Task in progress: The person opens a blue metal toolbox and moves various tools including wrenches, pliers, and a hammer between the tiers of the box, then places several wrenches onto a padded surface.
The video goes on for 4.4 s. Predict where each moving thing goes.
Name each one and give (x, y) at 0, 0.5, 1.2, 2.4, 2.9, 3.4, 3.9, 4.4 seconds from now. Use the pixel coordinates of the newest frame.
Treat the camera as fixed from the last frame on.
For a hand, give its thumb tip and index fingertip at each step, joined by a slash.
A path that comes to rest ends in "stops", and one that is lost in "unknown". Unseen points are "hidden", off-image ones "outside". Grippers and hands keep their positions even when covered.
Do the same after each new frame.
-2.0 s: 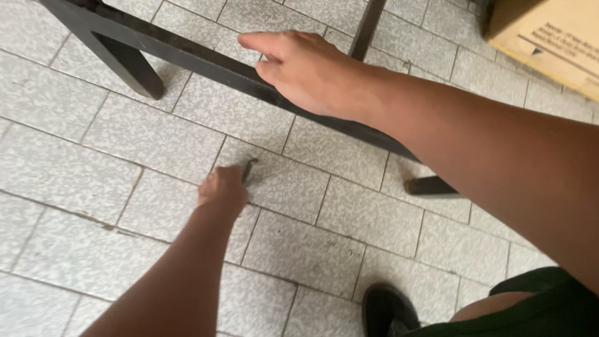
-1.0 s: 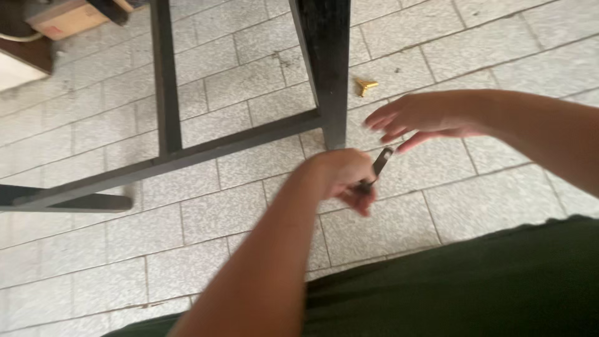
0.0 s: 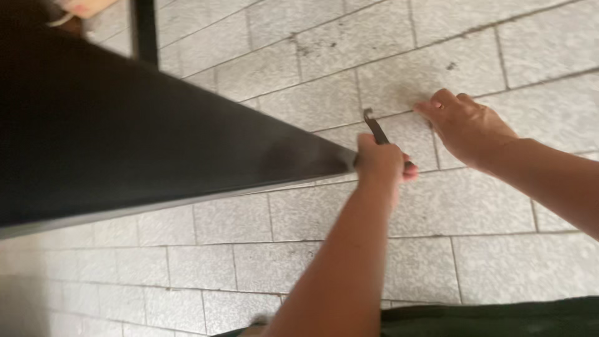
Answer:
flat dark metal lever with hooked end: (382, 139) (377, 114) (452, 118) hidden hidden hidden hidden hidden
small brass three-way key: (380, 144) (392, 168) hidden hidden hidden hidden hidden hidden
left hand: (393, 148)/(385, 137) (386, 137)/(388, 118) (439, 120)/(465, 95) unknown
right hand: (448, 124)/(418, 108) (405, 114)/(390, 108) (486, 93)/(455, 91) unknown

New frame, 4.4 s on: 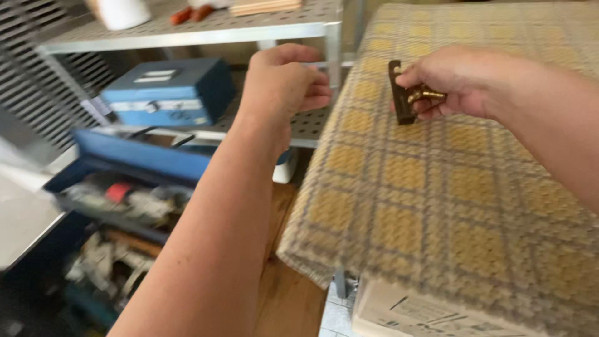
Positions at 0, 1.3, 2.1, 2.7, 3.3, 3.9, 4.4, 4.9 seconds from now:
flat dark metal lever with hooked end: (401, 93) (485, 133) hidden hidden hidden hidden hidden hidden
bunch of silver open-end wrenches: hidden hidden (285, 132) (291, 132) (285, 134) (272, 129) (278, 119) (430, 150)
left hand: (311, 71)/(318, 57) (331, 104)/(350, 91) (273, 105)/(276, 111) (286, 134)/(288, 140) (288, 141)/(291, 147) (269, 118)/(275, 129) (258, 73)/(274, 94) (403, 149)/(421, 154)
right hand: (400, 71)/(397, 83) (408, 62)/(387, 60) (292, 124)/(296, 118) (295, 131)/(293, 126) (293, 133)/(289, 133) (280, 116)/(272, 120) (270, 88)/(261, 101) (409, 113)/(397, 131)

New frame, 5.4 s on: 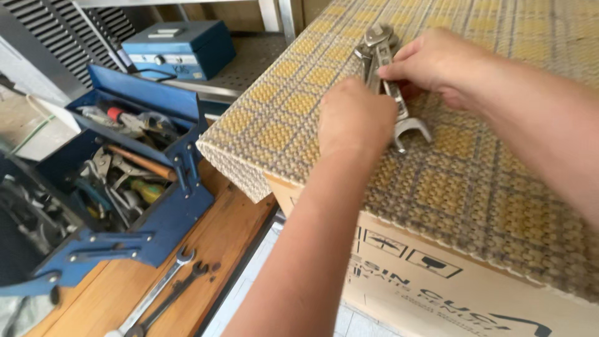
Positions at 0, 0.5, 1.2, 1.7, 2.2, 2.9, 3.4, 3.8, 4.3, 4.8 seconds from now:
bunch of silver open-end wrenches: (388, 86) (399, 107) (399, 107) (399, 107) (399, 107) (399, 107) (399, 107) hidden hidden hidden
pair of long wrenches, silver and black: (161, 298) (161, 298) (161, 298) (167, 300) (129, 284) (429, 77) (416, 70) hidden hidden hidden
left hand: (380, 99)/(366, 101) (233, 200)/(237, 163) (203, 308)/(184, 277) (212, 298)/(199, 283) (171, 273)/(173, 268) (388, 102)/(395, 44) (358, 119)/(356, 74) (152, 152)/(156, 122) (37, 150)/(57, 128) (78, 162)/(109, 158)
right hand: (383, 73)/(385, 73) (254, 101)/(238, 83) (223, 280)/(190, 256) (219, 289)/(196, 267) (198, 261)/(187, 252) (441, 96)/(439, 60) (406, 75)/(389, 45) (154, 148)/(130, 118) (103, 181)/(114, 157) (123, 189)/(117, 164)

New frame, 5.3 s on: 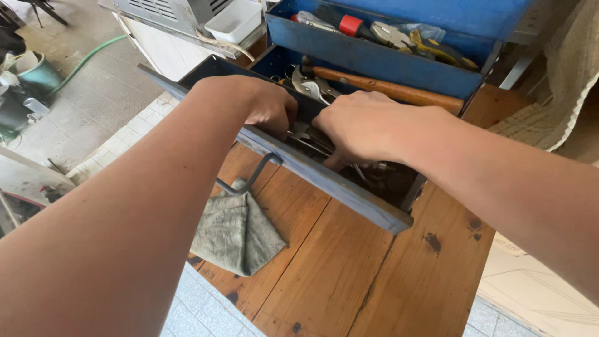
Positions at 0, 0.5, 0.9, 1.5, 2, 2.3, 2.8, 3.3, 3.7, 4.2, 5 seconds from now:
large silver open-end wrench: hidden hidden hidden (306, 105) (315, 77) (311, 80) (349, 31) outside outside outside outside
dull steel ring wrench: hidden hidden hidden hidden (351, 76) (357, 83) (406, 108) (440, 95) (516, 103) outside outside
left hand: (274, 138)/(292, 125) (276, 150)/(294, 125) (289, 143)/(311, 127) (298, 121)/(316, 103) (303, 86)/(324, 57) (291, 82)/(311, 71) (282, 71)/(290, 48) (307, 120)/(318, 111) outside outside outside
right hand: (328, 174)/(333, 142) (326, 173)/(321, 149) (316, 164)/(334, 145) (306, 121)/(326, 112) (321, 72)/(326, 83) (317, 82)/(322, 87) (352, 45)/(354, 86) outside/(412, 37) outside/(510, 14) outside outside

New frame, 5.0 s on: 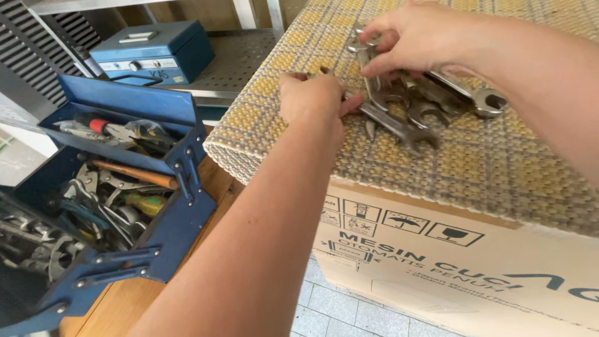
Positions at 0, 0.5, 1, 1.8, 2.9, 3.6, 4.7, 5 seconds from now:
large silver open-end wrench: (370, 110) (355, 88) hidden hidden hidden hidden hidden hidden
bunch of dark and silver combination wrenches: hidden hidden hidden (40, 197) (54, 202) (54, 200) outside outside
left hand: (339, 84)/(311, 74) (330, 56)/(335, 42) (94, 126)/(111, 98) outside (34, 205)/(43, 185) (39, 215)/(72, 189) outside outside
right hand: (368, 73)/(364, 40) (383, 50)/(368, 17) (170, 133)/(139, 104) (47, 210)/(47, 175) (59, 220)/(65, 200) (60, 219)/(89, 207) (27, 168)/(23, 180) (16, 170)/(14, 183)

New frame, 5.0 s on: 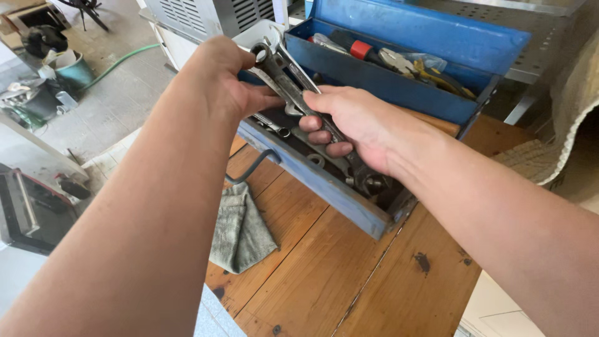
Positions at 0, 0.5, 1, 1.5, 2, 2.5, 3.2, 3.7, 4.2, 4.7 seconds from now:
bunch of dark and silver combination wrenches: (314, 110) (437, 99) outside outside outside outside outside outside hidden hidden
small silver open-end wrench: (273, 89) (332, 58) (546, 18) outside outside hidden hidden hidden hidden hidden
left hand: (249, 57)/(254, 62) (320, 33)/(331, 33) (548, 8)/(552, 3) outside outside outside outside (547, 26)/(555, 1) (318, 89)/(327, 78) (302, 145)/(312, 143)
right hand: (308, 95)/(301, 108) (410, 80)/(391, 101) outside outside outside outside outside outside (364, 153)/(334, 133) (336, 199)/(328, 168)

